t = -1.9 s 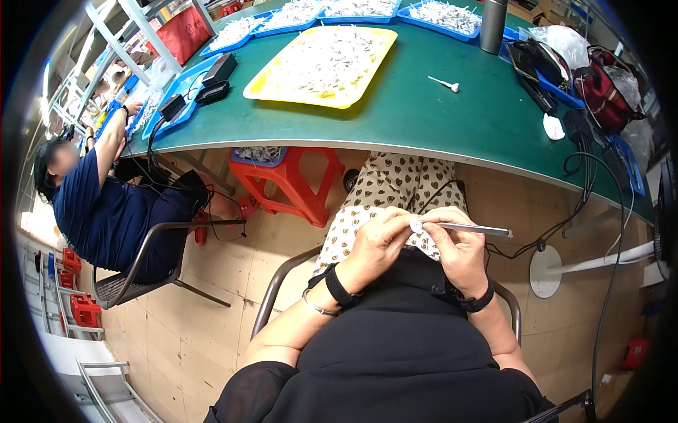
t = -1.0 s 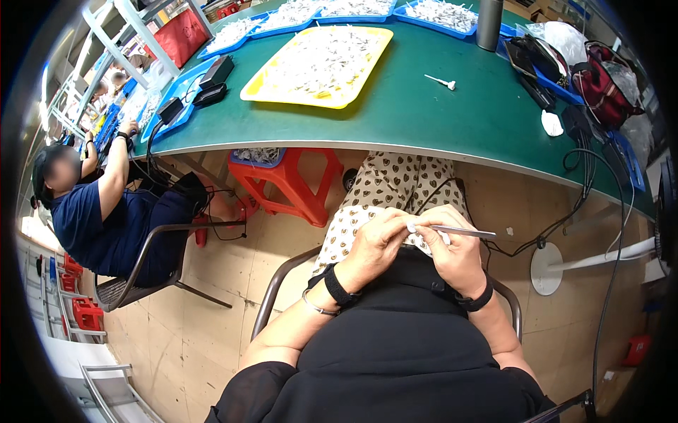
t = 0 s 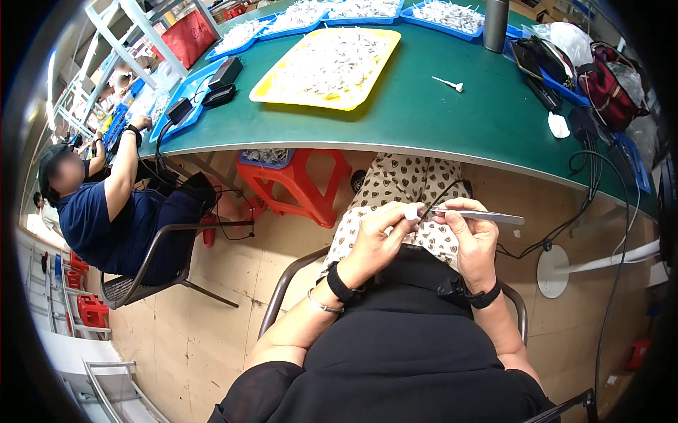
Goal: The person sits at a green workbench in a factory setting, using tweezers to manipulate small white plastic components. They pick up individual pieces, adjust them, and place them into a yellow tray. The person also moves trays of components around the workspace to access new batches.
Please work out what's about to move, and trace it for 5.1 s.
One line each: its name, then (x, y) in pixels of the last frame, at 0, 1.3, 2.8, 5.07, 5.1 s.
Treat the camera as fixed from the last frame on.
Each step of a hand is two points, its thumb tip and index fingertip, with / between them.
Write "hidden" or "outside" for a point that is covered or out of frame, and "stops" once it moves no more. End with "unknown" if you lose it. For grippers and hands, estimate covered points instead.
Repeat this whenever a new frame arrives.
metal tweezers: (479, 215) (504, 208) (480, 227) stops
small white plastic pump component: (451, 85) (463, 79) (427, 223) stops
left hand: (411, 216)/(419, 206) (454, 91)/(447, 92) (427, 232)/(429, 226) stops
right hand: (447, 214)/(447, 204) (477, 202)/(472, 193) (438, 223)/(438, 218) stops

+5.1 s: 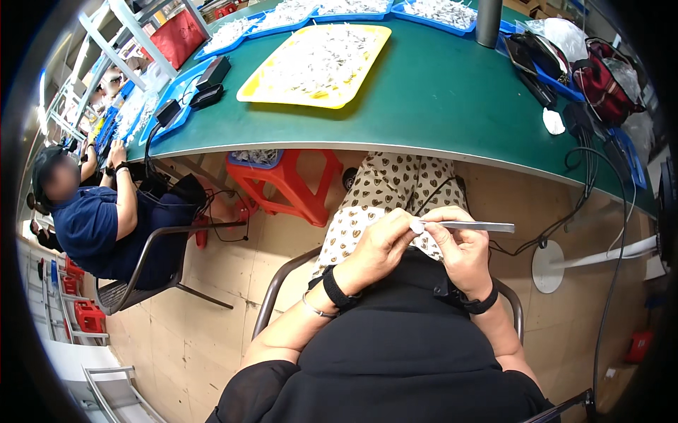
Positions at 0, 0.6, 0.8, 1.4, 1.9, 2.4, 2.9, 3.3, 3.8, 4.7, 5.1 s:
metal tweezers: (474, 225) (474, 223) (474, 223) (468, 226) (473, 232) (467, 239) (464, 239) (469, 222) (471, 232) stops

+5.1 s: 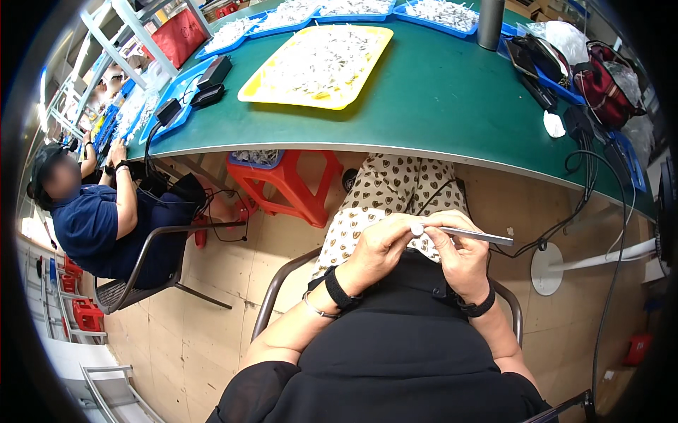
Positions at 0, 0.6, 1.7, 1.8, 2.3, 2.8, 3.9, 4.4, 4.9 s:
metal tweezers: (472, 235) (473, 231) (475, 231) (476, 227) (475, 221) (473, 219) (473, 218) (485, 215) (489, 208)
small white plastic pump component: (417, 228) (417, 229) (415, 227) (414, 226) (416, 217) (414, 219) (402, 213) (326, 69) hidden
left hand: (413, 234)/(422, 222) (414, 234)/(422, 224) (412, 234)/(422, 221) (413, 232)/(422, 219) (405, 227)/(417, 210) (404, 225)/(417, 209) (403, 219)/(408, 199) (335, 75)/(322, 52) (306, 119)/(307, 108)
right hand: (428, 227)/(427, 223) (429, 227)/(429, 222) (432, 228)/(432, 221) (434, 226)/(434, 219) (437, 221)/(437, 212) (436, 220)/(437, 211) (438, 219)/(437, 211) (451, 212)/(450, 205) (465, 204)/(460, 197)

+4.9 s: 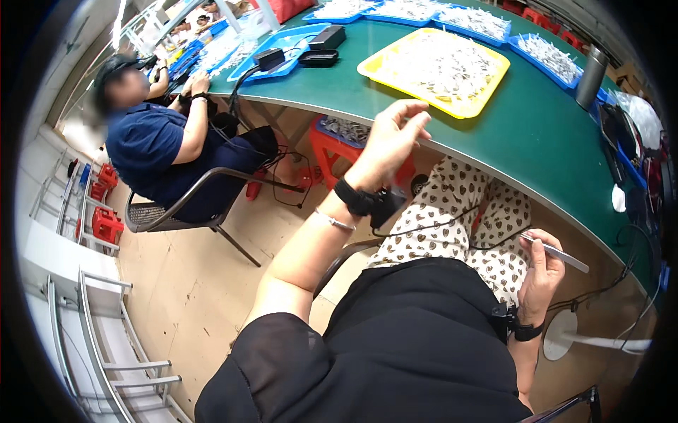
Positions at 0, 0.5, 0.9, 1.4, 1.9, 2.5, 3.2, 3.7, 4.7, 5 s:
metal tweezers: (556, 253) (582, 227) (565, 194) (564, 220) (571, 142) (515, 83) (485, 53) (466, 51) (471, 45) (491, 60)
yellow tray of white components: (436, 70) (436, 70) (436, 70) (436, 70) (436, 70) (433, 74) (407, 56) (398, 50) (403, 38) (399, 38)
left hand: (428, 115)/(428, 105) (434, 167)/(439, 167) (437, 171)/(437, 166) (399, 133)/(409, 134) (418, 144)/(429, 168) (419, 91)/(422, 93) (402, 68)/(413, 72) (383, 65)/(394, 74) (397, 63)/(396, 59) (383, 63)/(384, 63)
right hand: (538, 242)/(537, 235) (568, 221)/(567, 198) (559, 199)/(537, 193) (555, 225)/(547, 215) (561, 143)/(541, 138) (502, 80)/(489, 86) (471, 52)/(462, 60) (451, 45)/(440, 51) (453, 46)/(446, 53) (479, 58)/(473, 69)

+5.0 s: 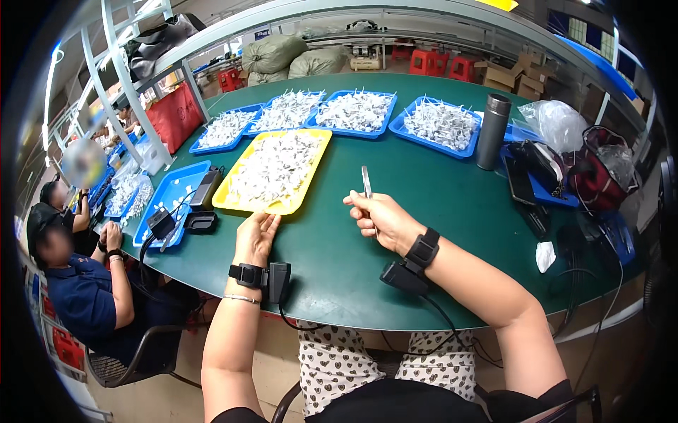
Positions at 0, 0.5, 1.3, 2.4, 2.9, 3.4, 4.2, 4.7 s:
metal tweezers: (367, 186) (412, 229) (459, 254) (457, 258) (456, 258) (440, 278) (489, 198) (490, 183)
blue plastic tray: hidden hidden hidden (240, 320) (195, 379) (213, 350) (413, 190) (421, 162)
heap of white plastic components: hidden hidden hidden (240, 317) (193, 374) (206, 337) (413, 184) (422, 161)
left hand: (261, 211)/(264, 207) (210, 300)/(213, 295) (254, 279)/(256, 277) (235, 358)/(231, 348) outside/(197, 416) (194, 422)/(185, 398) (358, 209)/(364, 193) (371, 179)/(371, 161)
right hand: (351, 191)/(348, 204) (411, 241)/(394, 250) (461, 267)/(446, 269) (452, 270)/(439, 271) (451, 269)/(437, 274) (422, 293)/(406, 290) (477, 211)/(476, 201) (474, 194)/(478, 177)

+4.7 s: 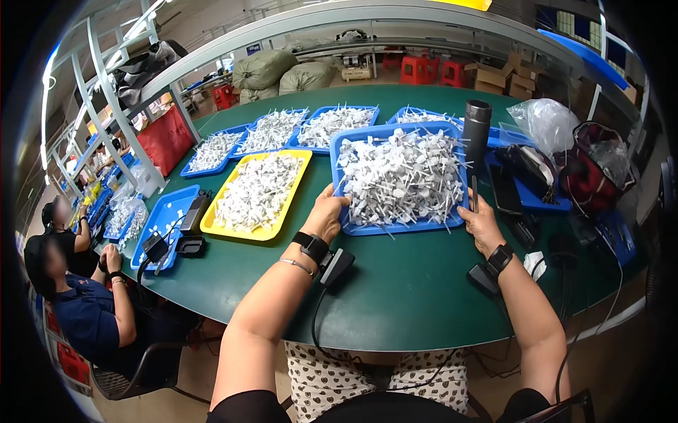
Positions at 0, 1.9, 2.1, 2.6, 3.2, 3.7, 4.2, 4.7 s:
metal tweezers: (475, 195) (487, 185) (485, 188) (482, 188) (538, 141) outside (470, 3) (510, 50)
blue plastic tray: (400, 178) (405, 157) (402, 161) (362, 121) (289, 83) outside (306, 2) (306, 2)
heap of white plastic components: (400, 178) (405, 214) (402, 219) stops
nearly empty yellow tray: (464, 3) (464, 3) (464, 3) (464, 3) (464, 3) outside outside outside
left hand: (350, 198)/(351, 180) (340, 166)/(340, 169) (338, 163)/(338, 169) (293, 155)/(297, 152) (243, 132)/(254, 135) outside/(249, 6) (289, 45)/(299, 54) (302, 97)/(332, 112)
right hand: (458, 207)/(463, 189) (470, 203)/(473, 176) (474, 209)/(475, 174) (476, 207)/(474, 178) (523, 137)/(498, 142) outside (474, 6)/outside (517, 53)/(519, 31)

